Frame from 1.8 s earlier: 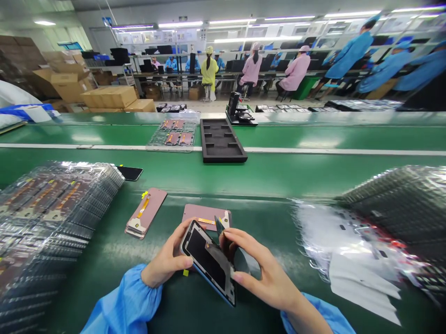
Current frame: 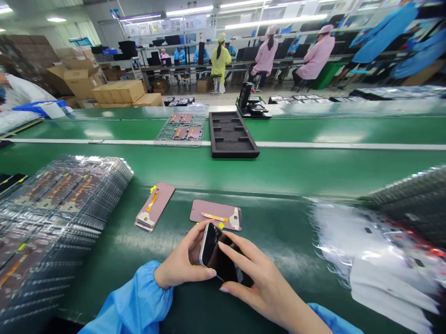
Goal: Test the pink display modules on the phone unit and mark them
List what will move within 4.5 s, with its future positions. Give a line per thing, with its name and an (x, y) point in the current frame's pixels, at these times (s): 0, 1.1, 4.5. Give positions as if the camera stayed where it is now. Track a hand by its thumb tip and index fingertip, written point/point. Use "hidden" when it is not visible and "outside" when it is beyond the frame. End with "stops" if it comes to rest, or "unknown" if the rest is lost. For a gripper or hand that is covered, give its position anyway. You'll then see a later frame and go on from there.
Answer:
pink-backed display module: (227, 258) (217, 246) (213, 166)
phone frame: (209, 253) (217, 248) (213, 167)
left hand: (216, 277)/(216, 223) (192, 220)/(203, 218) unknown
right hand: (225, 284)/(220, 246) (241, 248)/(223, 243) (249, 235)/(238, 227)

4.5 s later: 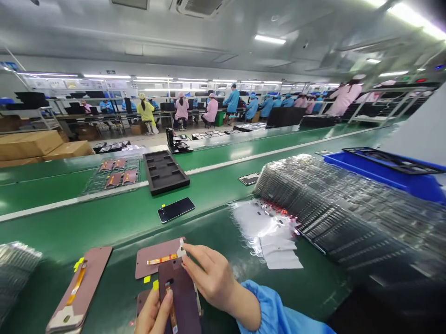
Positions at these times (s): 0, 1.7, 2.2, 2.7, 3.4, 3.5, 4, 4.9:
pink-backed display module: (179, 297) (175, 323) (161, 289) (204, 245) (235, 235) (235, 233) (236, 235) (183, 283)
phone frame: (249, 179) (249, 179) (249, 179) (249, 179) (215, 187) (210, 186) (176, 218) (165, 320)
clear protective film: (179, 297) hidden (271, 212) hidden hidden hidden hidden hidden

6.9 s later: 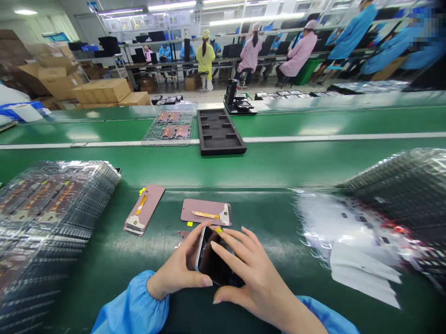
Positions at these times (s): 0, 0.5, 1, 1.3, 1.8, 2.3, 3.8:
pink-backed display module: (217, 259) (203, 243) (216, 217) (218, 215) (213, 215) (211, 215) (113, 187)
phone frame: (205, 254) (203, 245) (216, 218) (217, 217) (213, 217) (211, 217) (123, 187)
clear plastic tray: (38, 208) (38, 208) (38, 208) (38, 208) (38, 208) (38, 208) outside
left hand: (209, 285)/(211, 223) (178, 217)/(187, 220) (219, 258)/(217, 262) (215, 251)/(206, 264) (215, 250)/(209, 265) (214, 249)/(208, 268) (68, 223)/(59, 222)
right hand: (213, 298)/(212, 245) (230, 250)/(217, 261) (238, 238)/(224, 238) (239, 235)/(222, 234) (226, 252)/(221, 231) (236, 239)/(221, 236) unknown

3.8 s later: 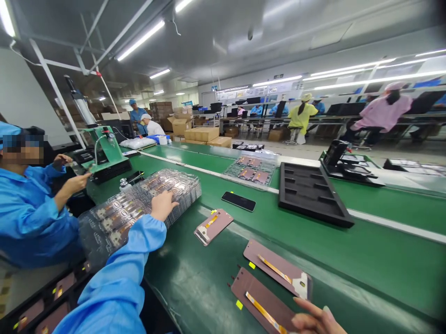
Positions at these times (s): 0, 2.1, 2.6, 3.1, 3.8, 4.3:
pink-backed display module: hidden hidden hidden (281, 291) (283, 304) (294, 332)
clear protective film: hidden hidden hidden (281, 291) (283, 304) (294, 332)

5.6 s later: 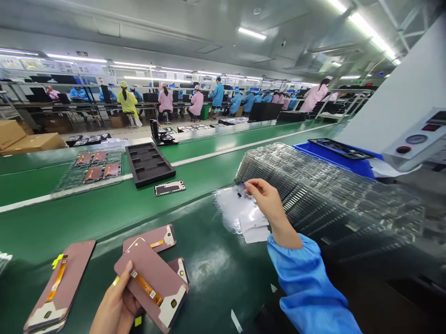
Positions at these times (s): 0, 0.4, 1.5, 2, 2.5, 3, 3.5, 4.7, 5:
pink-backed display module: (151, 282) (168, 264) (205, 226) (198, 233) (163, 257) (155, 287) (156, 287) (151, 289) (154, 286)
phone frame: (169, 188) (169, 188) (140, 196) (133, 249) (142, 293) (130, 294) (131, 296) (129, 290) (145, 285)
right hand: (246, 184)/(245, 187) (240, 193)/(241, 191) (208, 209)/(188, 221) (206, 227)/(191, 215) (180, 288)/(167, 252) (171, 317)/(158, 274) (172, 320)/(158, 276) outside/(154, 279) (174, 294)/(163, 255)

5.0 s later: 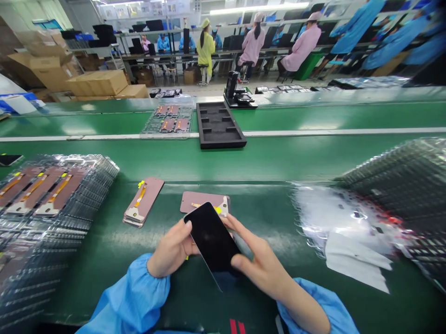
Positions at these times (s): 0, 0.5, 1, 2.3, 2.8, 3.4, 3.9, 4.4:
pink-backed display module: (215, 245) (205, 225) (212, 209) (117, 163) stops
phone frame: (215, 247) (205, 226) (212, 211) (117, 165) stops
pink-backed display module: (59, 191) (59, 191) (59, 191) (59, 191) (54, 195) (69, 171) (220, 258) (222, 271)
left hand: (192, 224)/(204, 215) (184, 217)/(204, 217) (215, 246)/(204, 257) (78, 172)/(68, 170) (64, 183)/(54, 183) (78, 174)/(80, 173) (223, 242)/(225, 231) (230, 252)/(234, 238)
right hand: (228, 260)/(221, 218) (231, 236)/(219, 247) (236, 229)/(221, 229) (235, 234)/(221, 231) unknown

